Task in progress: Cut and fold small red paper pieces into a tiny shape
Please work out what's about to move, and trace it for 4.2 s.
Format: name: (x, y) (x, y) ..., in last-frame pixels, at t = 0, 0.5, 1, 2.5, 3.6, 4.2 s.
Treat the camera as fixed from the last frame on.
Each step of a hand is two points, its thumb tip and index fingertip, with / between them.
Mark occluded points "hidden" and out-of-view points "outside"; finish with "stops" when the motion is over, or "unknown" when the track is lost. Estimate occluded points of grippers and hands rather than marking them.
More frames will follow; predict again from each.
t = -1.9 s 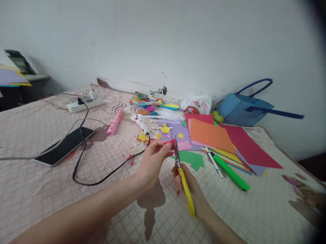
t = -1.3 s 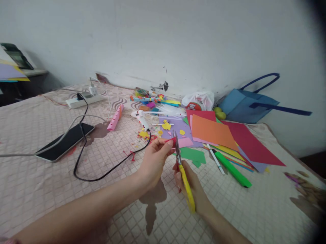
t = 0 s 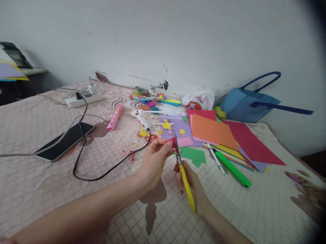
scissors with yellow and red handles: (182, 169) (182, 169) (182, 170) (182, 171) (182, 171) (197, 154)
small folded red paper piece: (174, 142) (173, 142) (173, 142) (169, 141) (167, 140) (169, 152)
red paper rectangle: (168, 140) (168, 140) (167, 141) hidden (156, 146) (156, 146)
left hand: (174, 141)/(172, 144) (173, 142)/(172, 144) (172, 141)/(170, 144) (169, 137)/(167, 141) (169, 137)/(165, 140) (172, 149)/(166, 151)
right hand: (170, 172)/(180, 175) (169, 173)/(180, 175) (169, 174)/(180, 176) (170, 173)/(177, 177) (172, 171)/(179, 178) (193, 156)/(197, 154)

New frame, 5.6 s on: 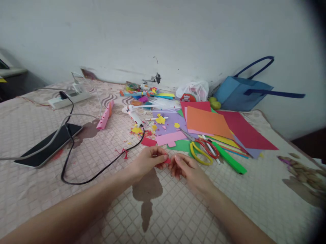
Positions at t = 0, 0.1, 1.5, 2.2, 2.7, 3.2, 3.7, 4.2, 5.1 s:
small folded red paper piece: (168, 161) (168, 162) (170, 164) (164, 155) (166, 157) (166, 160) (168, 156) (167, 157) (167, 160)
left hand: (171, 157)/(167, 157) (171, 158)/(167, 157) (173, 160)/(169, 164) (167, 151)/(163, 155) (168, 155)/(165, 158) (169, 157)/(165, 161) (170, 155)/(166, 158) (167, 154)/(165, 158) (170, 156)/(165, 161)
right hand: (175, 156)/(170, 166) (174, 157)/(171, 167) (173, 158)/(173, 167) (178, 145)/(170, 158) (171, 151)/(166, 161) (170, 152)/(168, 162) (173, 146)/(167, 159) (172, 151)/(168, 158) (169, 155)/(169, 162)

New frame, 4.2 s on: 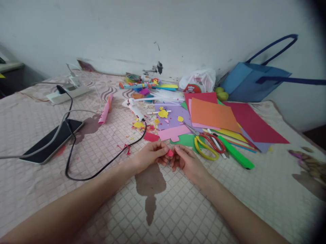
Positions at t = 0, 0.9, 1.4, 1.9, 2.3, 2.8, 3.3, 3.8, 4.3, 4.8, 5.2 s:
scissors with yellow and red handles: (204, 140) (204, 140) (204, 140) (204, 140) (204, 140) (204, 140) (204, 140) (203, 140) (206, 138) (194, 149) (178, 161)
small folded red paper piece: (171, 153) (171, 156) (170, 157) (171, 157) (171, 155) (170, 155) (171, 157) (170, 151) (169, 150) (166, 143) (159, 133)
left hand: (171, 150)/(168, 154) (174, 152)/(169, 157) (174, 152)/(169, 157) (174, 154)/(170, 157) (173, 152)/(170, 156) (173, 151)/(169, 156) (174, 153)/(170, 157) (171, 150)/(167, 153) (171, 148)/(166, 152) (168, 141)/(163, 146) (159, 131)/(156, 136)
right hand: (176, 147)/(172, 154) (173, 151)/(173, 158) (171, 155)/(172, 158) (172, 152)/(172, 158) (173, 151)/(173, 158) (172, 153)/(173, 159) (172, 153)/(173, 159) (202, 143)/(209, 140) (206, 142)/(215, 142) (189, 150)/(181, 151) (171, 166)/(170, 166)

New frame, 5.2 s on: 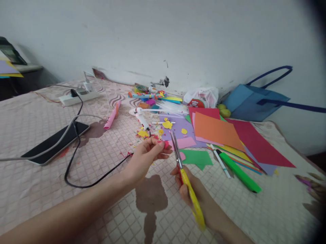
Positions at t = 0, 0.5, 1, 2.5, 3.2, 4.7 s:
scissors with yellow and red handles: (184, 176) (177, 176) (177, 175) (176, 175) (176, 176) (179, 177)
right hand: (178, 181)/(175, 180) (170, 180)/(170, 180) (172, 182)/(169, 179) (171, 181)/(171, 181) (170, 183)/(173, 184) (168, 182)/(175, 186)

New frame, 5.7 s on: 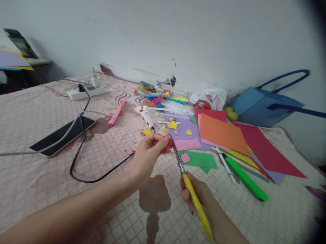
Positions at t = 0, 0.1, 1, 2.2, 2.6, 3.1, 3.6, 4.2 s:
left hand: (170, 137)/(167, 143) (170, 138)/(168, 143) (174, 142)/(171, 145) (171, 142)/(168, 145) stops
right hand: (175, 185)/(184, 192) (176, 183)/(184, 192) (189, 186)/(177, 188) (180, 184)/(173, 184) (178, 186)/(174, 186) (177, 185)/(174, 186) (178, 185)/(177, 190) (173, 184)/(179, 190)

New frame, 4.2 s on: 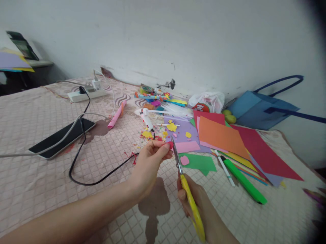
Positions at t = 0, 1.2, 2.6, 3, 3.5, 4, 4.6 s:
scissors with yellow and red handles: (183, 180) (207, 165) stops
small folded red paper piece: (171, 145) (185, 176) (185, 180) (185, 185) (181, 179) (180, 181) (178, 183)
left hand: (171, 144)/(168, 148) (186, 173)/(189, 170) (191, 186)/(186, 180) (188, 182)/(184, 181) (184, 175)/(181, 170) (183, 177)/(181, 174) (182, 177)/(180, 174)
right hand: (172, 186)/(178, 193) (189, 175)/(189, 179) (184, 180)/(188, 184) (183, 181)/(186, 186) (185, 179)/(189, 175) (184, 179)/(186, 177) (184, 180)/(185, 178)

